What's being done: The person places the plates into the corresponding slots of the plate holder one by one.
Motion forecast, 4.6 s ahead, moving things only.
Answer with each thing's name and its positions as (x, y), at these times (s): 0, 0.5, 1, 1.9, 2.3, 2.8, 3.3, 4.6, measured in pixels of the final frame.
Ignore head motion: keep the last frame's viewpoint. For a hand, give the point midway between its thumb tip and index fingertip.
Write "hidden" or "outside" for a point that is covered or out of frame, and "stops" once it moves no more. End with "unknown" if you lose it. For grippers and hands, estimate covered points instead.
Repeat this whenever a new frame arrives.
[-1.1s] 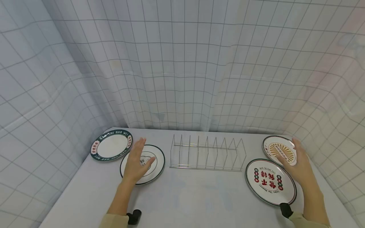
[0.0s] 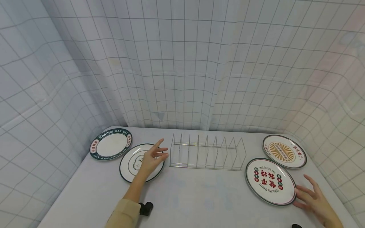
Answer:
white plate with red characters: (271, 182) (271, 182) (271, 182) (272, 179) (280, 175) (278, 154) (231, 138) (187, 137)
right hand: (294, 180) (283, 185) (283, 187) (288, 181) (298, 178) (298, 159) (245, 135) (185, 132)

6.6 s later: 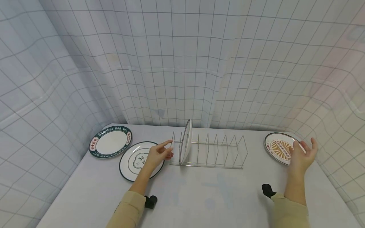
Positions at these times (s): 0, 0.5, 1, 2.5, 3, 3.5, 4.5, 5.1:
white plate with orange sunburst: (285, 149) (285, 149) (287, 149) (286, 154) (286, 154) (290, 146) (238, 131) (213, 132)
right hand: (297, 139) (306, 159) (296, 163) (294, 165) (297, 163) (301, 156) (250, 135) (221, 134)

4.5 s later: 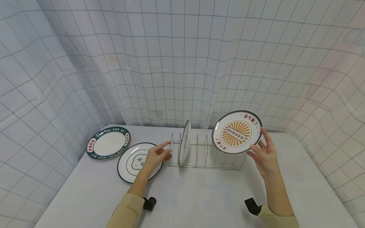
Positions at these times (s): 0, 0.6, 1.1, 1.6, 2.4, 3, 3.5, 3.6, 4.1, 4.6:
white plate with orange sunburst: (237, 132) (212, 133) (203, 135) (196, 138) (194, 143) stops
left hand: (165, 145) (165, 145) (165, 146) (165, 146) (165, 146) (144, 143) (110, 158) (110, 160) (114, 161) (116, 161)
right hand: (249, 136) (220, 135) (204, 137) (193, 139) (189, 145) (191, 148) (164, 169) (162, 169) (159, 168) (154, 166)

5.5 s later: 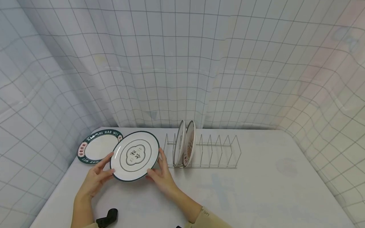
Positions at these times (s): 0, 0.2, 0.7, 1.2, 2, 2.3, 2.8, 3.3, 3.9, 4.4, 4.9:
white plate with thin green rim and emblem: (135, 156) (136, 152) (144, 144) (162, 132) (230, 117) (221, 127) (212, 133) (208, 133) (202, 139) (199, 142) (199, 143)
left hand: (109, 160) (109, 157) (115, 150) (127, 140) (158, 146) stops
right hand: (149, 158) (150, 155) (158, 147) (176, 139) (236, 127) (227, 133) (214, 137) (208, 138) (197, 142) (195, 145) (195, 149)

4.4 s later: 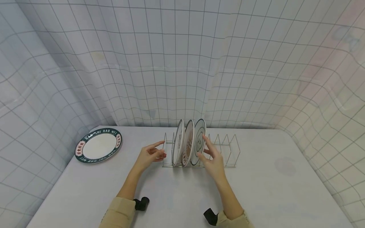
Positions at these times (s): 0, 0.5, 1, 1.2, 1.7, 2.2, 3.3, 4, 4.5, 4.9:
plate with wide green lettered rim: (99, 146) (99, 146) (99, 146) (99, 146) (99, 146) (99, 146) (99, 146) (112, 153) (115, 155) (116, 156)
left hand: (159, 145) (158, 146) (150, 145) (131, 141) (85, 143) (71, 153) (76, 155) (88, 157) (91, 158) (91, 160)
right hand: (194, 144) (194, 148) (198, 145) (196, 141) (167, 134) (138, 138) (129, 148) (128, 153) (128, 156) (129, 157)

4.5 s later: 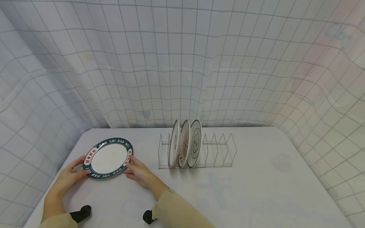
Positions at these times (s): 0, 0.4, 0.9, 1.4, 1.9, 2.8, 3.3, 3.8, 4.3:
plate with wide green lettered rim: (108, 158) (110, 159) (115, 163) (118, 157) (120, 151) (139, 125) (195, 97) (234, 106) (228, 126)
left hand: (83, 162) (83, 164) (91, 168) (92, 164) (93, 158) (103, 143) (143, 145) (153, 146) (154, 146)
right hand: (122, 159) (124, 160) (129, 163) (133, 156) (137, 151) (151, 129) (206, 109) (241, 116) (234, 132)

